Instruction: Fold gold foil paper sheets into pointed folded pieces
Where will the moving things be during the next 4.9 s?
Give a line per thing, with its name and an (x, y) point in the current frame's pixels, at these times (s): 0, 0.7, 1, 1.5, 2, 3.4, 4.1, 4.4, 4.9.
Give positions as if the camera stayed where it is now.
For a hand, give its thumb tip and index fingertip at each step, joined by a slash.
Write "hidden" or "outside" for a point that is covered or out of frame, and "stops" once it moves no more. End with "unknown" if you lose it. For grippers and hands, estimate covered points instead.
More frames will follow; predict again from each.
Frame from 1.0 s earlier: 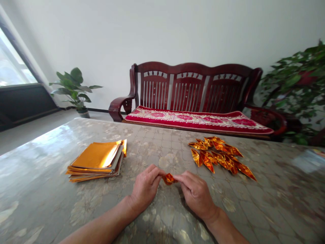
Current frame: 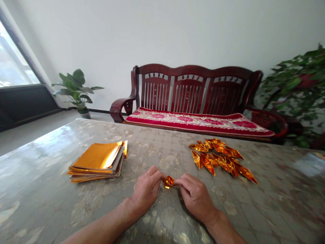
pointed folded gold foil piece: (169, 182) (169, 182) (169, 181) (168, 182) (169, 183) (169, 186) (168, 190) (168, 192) (168, 188)
left hand: (160, 177)/(166, 181) (159, 178)/(166, 183) (159, 178)/(165, 182) (158, 179)/(164, 184) (158, 180)/(163, 186) (164, 182)/(167, 187) (165, 183)/(169, 189) (164, 185)/(169, 189) (164, 182)/(169, 187)
right hand: (183, 184)/(173, 184) (183, 183)/(175, 186) (184, 183)/(175, 185) (183, 184)/(174, 187) (184, 184)/(175, 188) (175, 186)/(173, 190) (174, 187)/(171, 192) (173, 188)/(171, 195) (174, 186)/(171, 190)

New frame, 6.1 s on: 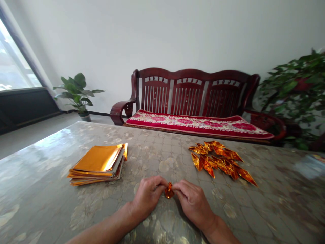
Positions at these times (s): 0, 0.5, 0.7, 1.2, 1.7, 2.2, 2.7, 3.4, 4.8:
pointed folded gold foil piece: (169, 190) (169, 187) (169, 185) (169, 185) (168, 185) (168, 183) (170, 179) (178, 173) (216, 162)
left hand: (164, 184)/(169, 189) (164, 182)/(167, 186) (163, 182)/(167, 184) (162, 180)/(165, 183) (163, 180)/(166, 181) (163, 180)/(165, 175) (159, 173)/(163, 169) (160, 176)/(164, 171) (162, 182)/(165, 186)
right hand: (175, 188)/(172, 192) (176, 186)/(173, 188) (177, 186)/(172, 184) (178, 186)/(172, 184) (178, 186)/(172, 187) (179, 185)/(173, 186) (183, 183)/(176, 182) (190, 177)/(183, 176) (226, 168)/(220, 165)

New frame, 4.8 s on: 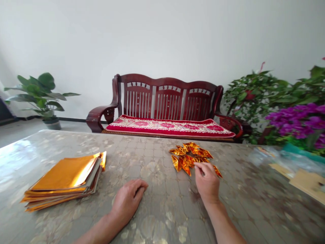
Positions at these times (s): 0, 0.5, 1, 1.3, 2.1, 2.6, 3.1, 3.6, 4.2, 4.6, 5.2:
pointed folded gold foil piece: (191, 161) (220, 158) (224, 166) (220, 164) (215, 163) (216, 165) hidden hidden hidden hidden hidden
left hand: (143, 188)/(146, 191) (143, 188)/(146, 191) (144, 188)/(146, 191) (144, 188)/(147, 191) (144, 189)/(147, 191) (144, 188)/(147, 191) (143, 187)/(146, 189) (120, 173)/(128, 168) (90, 172)/(87, 167) (89, 169)/(86, 164) (88, 170)/(85, 165)
right hand: (198, 165)/(194, 163) (227, 166)/(223, 163) (232, 173)/(227, 169) (228, 174)/(223, 168) (225, 173)/(218, 169) (229, 173)/(221, 167) (178, 182)/(168, 185) (174, 185)/(167, 190) stops

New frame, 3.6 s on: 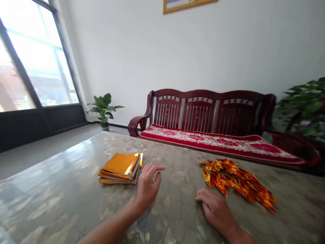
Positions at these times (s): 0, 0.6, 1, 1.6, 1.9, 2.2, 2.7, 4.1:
gold foil sheet with white back: (121, 163) (120, 162) (121, 163) (120, 164) (120, 167) (136, 178) (150, 188) (176, 187)
left hand: (157, 172)/(163, 170) (133, 167)/(131, 162) (132, 165)/(130, 161) (131, 165)/(129, 161) (133, 164)/(132, 167) (163, 194)/(165, 197) (153, 194)/(154, 184) (174, 200)/(178, 203)
right hand: (206, 200)/(197, 203) (205, 200)/(198, 202) (205, 199)/(198, 202) (205, 199)/(198, 202) (205, 199)/(197, 201) (198, 203)/(189, 187) (196, 201)/(189, 199) (191, 198)/(186, 200)

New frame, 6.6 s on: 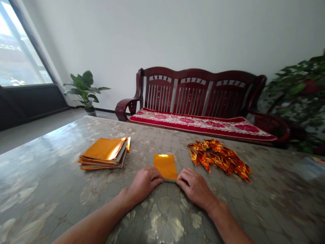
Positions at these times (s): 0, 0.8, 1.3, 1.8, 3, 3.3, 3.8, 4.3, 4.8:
gold foil sheet with white back: (166, 167) (167, 169) (167, 170) (166, 170) (167, 171) (167, 171) (168, 170) (172, 174) (180, 173)
left hand: (163, 178)/(163, 182) (164, 179)/(164, 184) (161, 186)/(163, 188) (163, 184)/(161, 189) (159, 185)/(155, 187) (158, 186)/(157, 187) (155, 181)/(159, 183) (159, 187)/(164, 194) (157, 176)/(163, 175)
right hand: (178, 179)/(179, 184) (181, 184)/(177, 184) (178, 188)/(174, 183) (178, 181)/(178, 188) (179, 181)/(182, 187) (179, 184)/(181, 188) (180, 183)/(176, 185) (184, 175)/(185, 163) (193, 175)/(190, 172)

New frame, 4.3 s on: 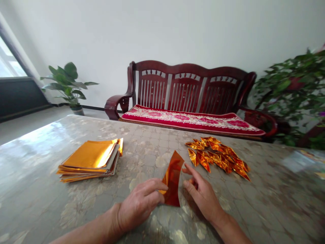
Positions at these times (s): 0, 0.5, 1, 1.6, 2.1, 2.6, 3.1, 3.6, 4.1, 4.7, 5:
gold foil sheet with white back: (172, 180) (181, 179) (169, 181) (168, 179) (169, 180) (169, 182) (169, 180) stops
left hand: (158, 197)/(164, 204) (155, 184)/(162, 183) (157, 190)/(161, 194) (162, 190)/(158, 194) (160, 193)/(155, 196) (162, 196)/(158, 200) (159, 192)/(154, 197) (159, 192)/(154, 196) (160, 192)/(154, 195) (160, 189)/(153, 194) (160, 188)/(152, 193)
right hand: (185, 179)/(185, 165) (195, 179)/(192, 176) (182, 196)/(176, 193) (180, 189)/(180, 193) (182, 193)/(182, 196) (181, 194)/(186, 204) (181, 190)/(185, 198) stops

